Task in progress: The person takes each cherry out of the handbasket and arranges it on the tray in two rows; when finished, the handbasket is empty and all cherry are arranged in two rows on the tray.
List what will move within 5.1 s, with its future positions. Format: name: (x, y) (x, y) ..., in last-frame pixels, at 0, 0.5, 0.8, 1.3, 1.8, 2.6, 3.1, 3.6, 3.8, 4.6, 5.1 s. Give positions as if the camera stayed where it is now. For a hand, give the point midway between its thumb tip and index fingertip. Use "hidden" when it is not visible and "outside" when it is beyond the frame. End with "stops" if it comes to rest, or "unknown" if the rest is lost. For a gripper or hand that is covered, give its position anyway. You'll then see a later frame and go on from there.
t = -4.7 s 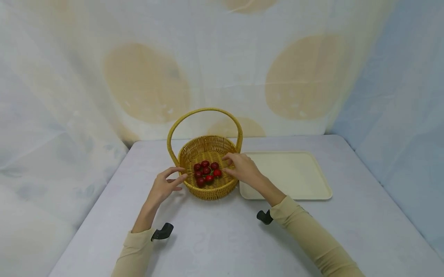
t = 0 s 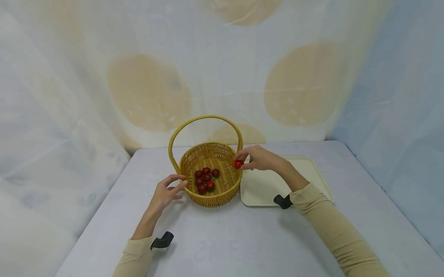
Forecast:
red cherry: (238, 164) (249, 161) (253, 163) (255, 164) (253, 165) (249, 164) (250, 163) (250, 162) (250, 162) (252, 163) hidden
right hand: (238, 165) (250, 164) (254, 164) (255, 164) (254, 165) (248, 164) (250, 163) (251, 161) (251, 162) (256, 159) (248, 163)

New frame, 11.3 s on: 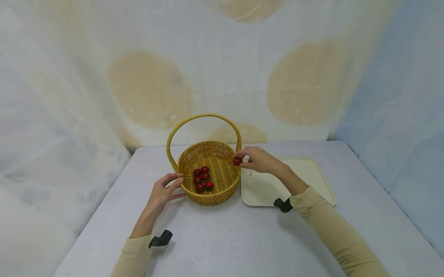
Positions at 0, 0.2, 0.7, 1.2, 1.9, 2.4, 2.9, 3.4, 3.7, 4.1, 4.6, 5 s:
dark red cherry: (237, 161) (242, 161) (257, 162) stops
right hand: (237, 162) (244, 162) (257, 164) (261, 164) (261, 164) (261, 164) (260, 163) (260, 162) (261, 160) (257, 160) (250, 161) (243, 162)

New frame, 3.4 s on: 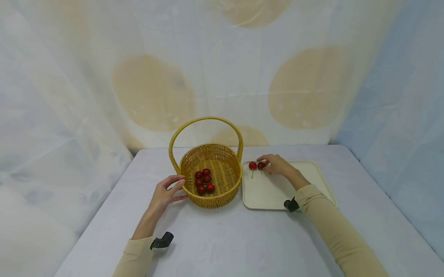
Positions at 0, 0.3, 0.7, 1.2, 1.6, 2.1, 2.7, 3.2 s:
right hand: (261, 165) (262, 163) (259, 163) (251, 164) (245, 164) (237, 167) (226, 171) (219, 176)

